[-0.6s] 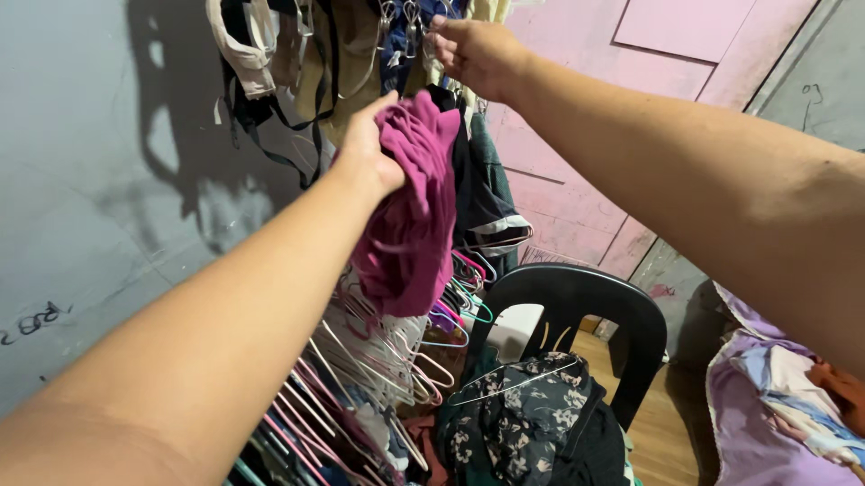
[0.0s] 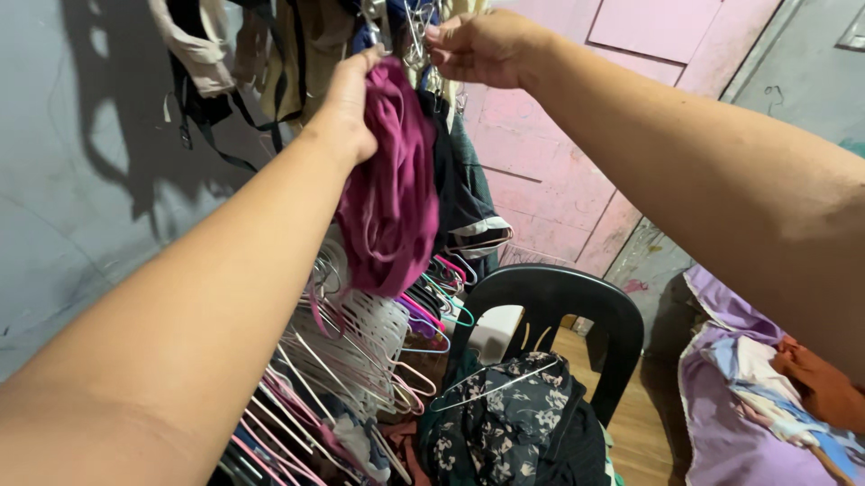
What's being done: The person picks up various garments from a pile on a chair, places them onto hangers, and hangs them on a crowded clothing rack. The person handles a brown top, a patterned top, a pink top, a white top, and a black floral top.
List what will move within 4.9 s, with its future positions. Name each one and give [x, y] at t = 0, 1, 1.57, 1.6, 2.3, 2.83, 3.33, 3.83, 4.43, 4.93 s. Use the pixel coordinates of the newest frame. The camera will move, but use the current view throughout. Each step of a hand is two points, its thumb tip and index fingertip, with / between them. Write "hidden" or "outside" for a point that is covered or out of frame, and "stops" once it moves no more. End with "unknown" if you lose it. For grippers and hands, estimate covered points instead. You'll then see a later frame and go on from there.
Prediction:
pink top: [392, 182] [383, 197] [401, 179] [407, 176] [407, 201] stops
black floral top: [507, 418] [507, 418] [507, 418] [507, 418] [526, 401] [542, 417] [593, 421] [586, 431] [497, 359] [570, 402]
left hand: [378, 52]/[386, 70] [404, 103]/[387, 101] [404, 150]/[416, 151] [403, 172]/[419, 172] outside [499, 439]/[515, 457] [605, 464]/[613, 456] unknown
right hand: [432, 29]/[433, 37] [412, 42]/[424, 51] [445, 102]/[445, 89] [454, 110]/[452, 103] [530, 427]/[521, 429] [595, 478]/[587, 484] outside [667, 351]/[626, 351] [628, 295]/[604, 290] [666, 270]/[653, 281]

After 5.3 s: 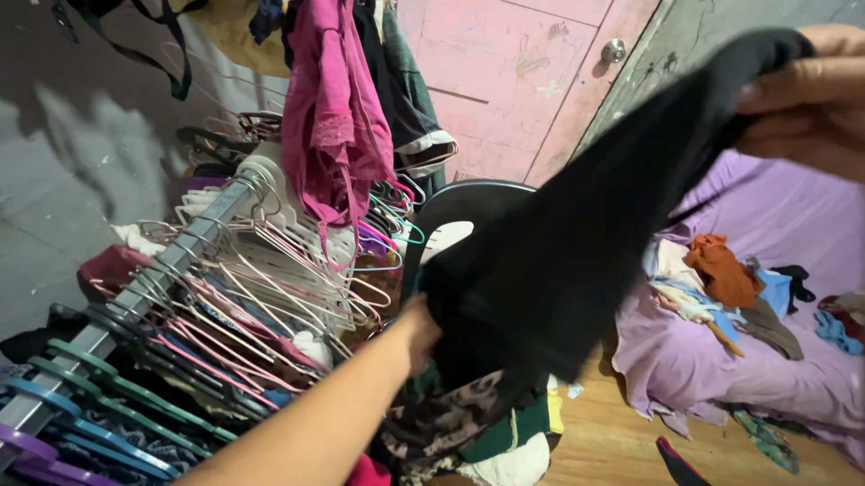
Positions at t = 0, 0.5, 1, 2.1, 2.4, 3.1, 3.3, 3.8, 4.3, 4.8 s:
black floral top: [541, 297] [554, 282] [550, 253] [532, 221] [538, 130] [510, 317] [522, 308] [689, 321] [463, 364] [504, 394]
left hand: [468, 296]/[476, 297] [386, 249]/[400, 235] [419, 168]/[380, 130] outside [374, 71]/outside [376, 141]/[418, 102] [378, 132]/[407, 116] [403, 290]/[409, 277] [318, 335]/[309, 328] [316, 259]/[322, 268]
right hand: [748, 99]/[726, 100] [794, 143]/[768, 139] [738, 141]/[679, 172] [626, 197]/[645, 191] [817, 128]/[824, 122] [696, 186]/[685, 181] [706, 135]/[699, 131] [702, 116]/[702, 119] [671, 185]/[666, 201] [699, 183]/[685, 199]

